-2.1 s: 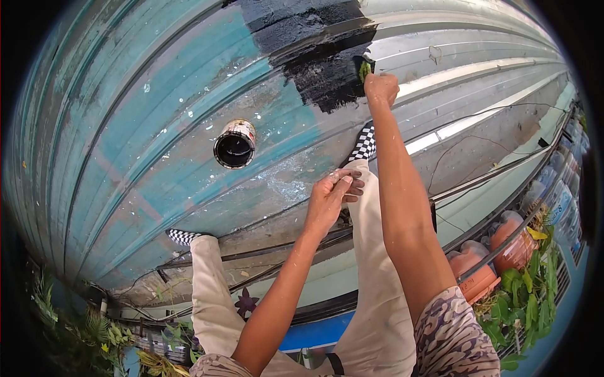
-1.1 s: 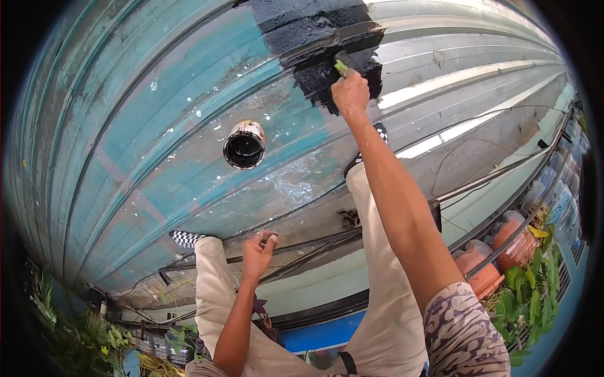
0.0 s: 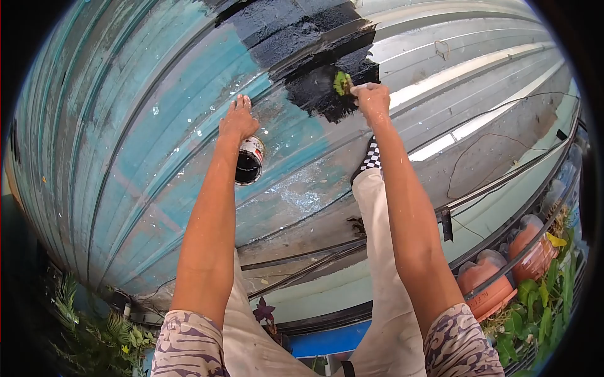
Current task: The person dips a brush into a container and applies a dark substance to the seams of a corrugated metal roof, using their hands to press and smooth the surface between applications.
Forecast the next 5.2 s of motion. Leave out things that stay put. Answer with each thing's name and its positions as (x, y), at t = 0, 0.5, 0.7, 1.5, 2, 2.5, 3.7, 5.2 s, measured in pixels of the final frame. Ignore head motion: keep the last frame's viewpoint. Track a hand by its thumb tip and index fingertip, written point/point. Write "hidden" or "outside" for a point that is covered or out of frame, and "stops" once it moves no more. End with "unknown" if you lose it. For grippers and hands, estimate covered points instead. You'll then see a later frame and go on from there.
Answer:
paintbrush with green-yellow band: (343, 84) (380, 94) (364, 103) (380, 104) (370, 105) (356, 104) (339, 73) (393, 102)
right hand: (350, 93)/(352, 96) (383, 103)/(387, 102) (370, 115)/(372, 113) (381, 115)/(382, 119) (379, 111)/(384, 112) (371, 111)/(372, 110) (353, 76)/(358, 73) (385, 115)/(386, 116)

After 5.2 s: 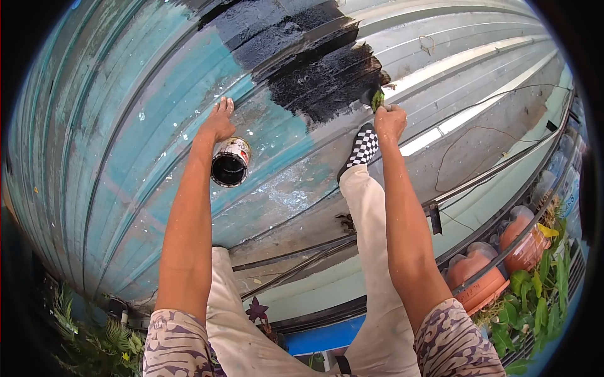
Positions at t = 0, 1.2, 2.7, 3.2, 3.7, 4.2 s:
paintbrush with green-yellow band: (377, 99) (293, 93) (370, 91) (332, 118) (298, 129) (346, 116)
right hand: (368, 112)/(369, 113) (307, 97)/(307, 100) (364, 100)/(363, 103) (332, 131)/(332, 133) (316, 132)/(317, 130) (354, 122)/(359, 125)

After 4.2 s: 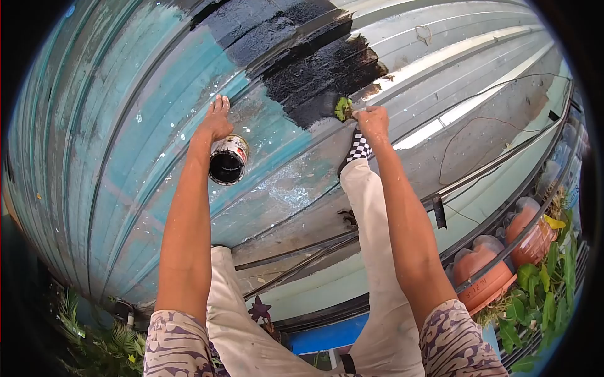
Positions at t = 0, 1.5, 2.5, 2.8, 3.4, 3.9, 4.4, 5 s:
paintbrush with green-yellow band: (343, 108) (345, 50) (368, 63) (368, 80) (383, 65) (372, 84) (372, 93) (316, 107)
right hand: (352, 114)/(357, 118) (361, 54)/(363, 53) (382, 73)/(382, 70) (377, 91)/(378, 83) (374, 79)/(376, 79) (376, 95)/(376, 99) (373, 103)/(379, 105) (325, 118)/(329, 112)

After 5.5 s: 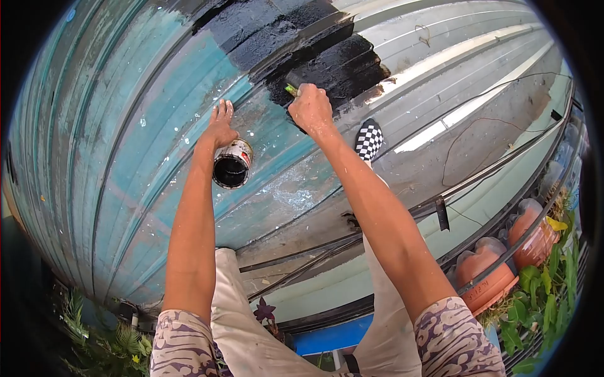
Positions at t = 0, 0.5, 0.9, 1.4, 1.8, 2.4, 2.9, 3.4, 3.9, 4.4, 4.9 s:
paintbrush with green-yellow band: (293, 89) (288, 78) (314, 65) (318, 64) (281, 111) (265, 284) (263, 343) (202, 340) (208, 350) outside (188, 371)
right hand: (305, 93)/(309, 93) (310, 79)/(312, 79) (331, 71)/(332, 71) (324, 77)/(327, 79) (289, 128)/(295, 125) (291, 324)/(288, 318) (417, 345)/(422, 336) (449, 294)/(452, 289) (451, 293)/(453, 288) (445, 297)/(452, 287) (450, 294)/(456, 285)

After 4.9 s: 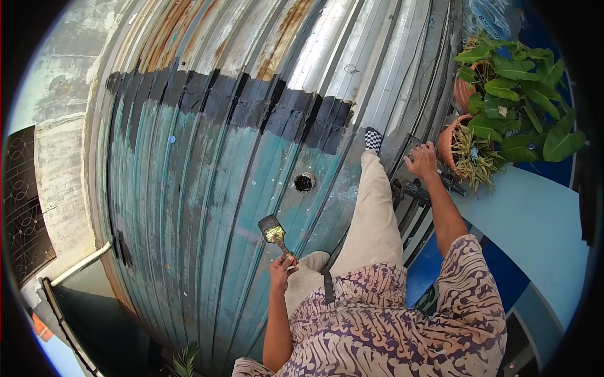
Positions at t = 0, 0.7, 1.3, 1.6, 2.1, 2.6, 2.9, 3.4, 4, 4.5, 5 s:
paintbrush with green-yellow band: (275, 234) (295, 215) (296, 214) (301, 204) (312, 181) (297, 184) (296, 188) (297, 186) (310, 185) (340, 134) (340, 155)
left hand: (292, 256)/(294, 257) (310, 239)/(313, 239) (314, 235)/(316, 234) (320, 222)/(323, 221) (324, 230)/(323, 226) (314, 250)/(315, 248) (320, 245)/(322, 244) (323, 243)/(325, 243) (330, 241)/(332, 241) (332, 241)/(333, 241) (335, 240)/(336, 240)
right hand: (407, 158)/(414, 154) (407, 156)/(413, 153) (401, 154)/(406, 151) (327, 202)/(330, 203) (319, 185)/(325, 187) (301, 185)/(306, 184) (300, 189)/(305, 187) (303, 183)/(307, 184) (321, 179)/(322, 179) (349, 131)/(353, 132) (345, 149)/(350, 148)

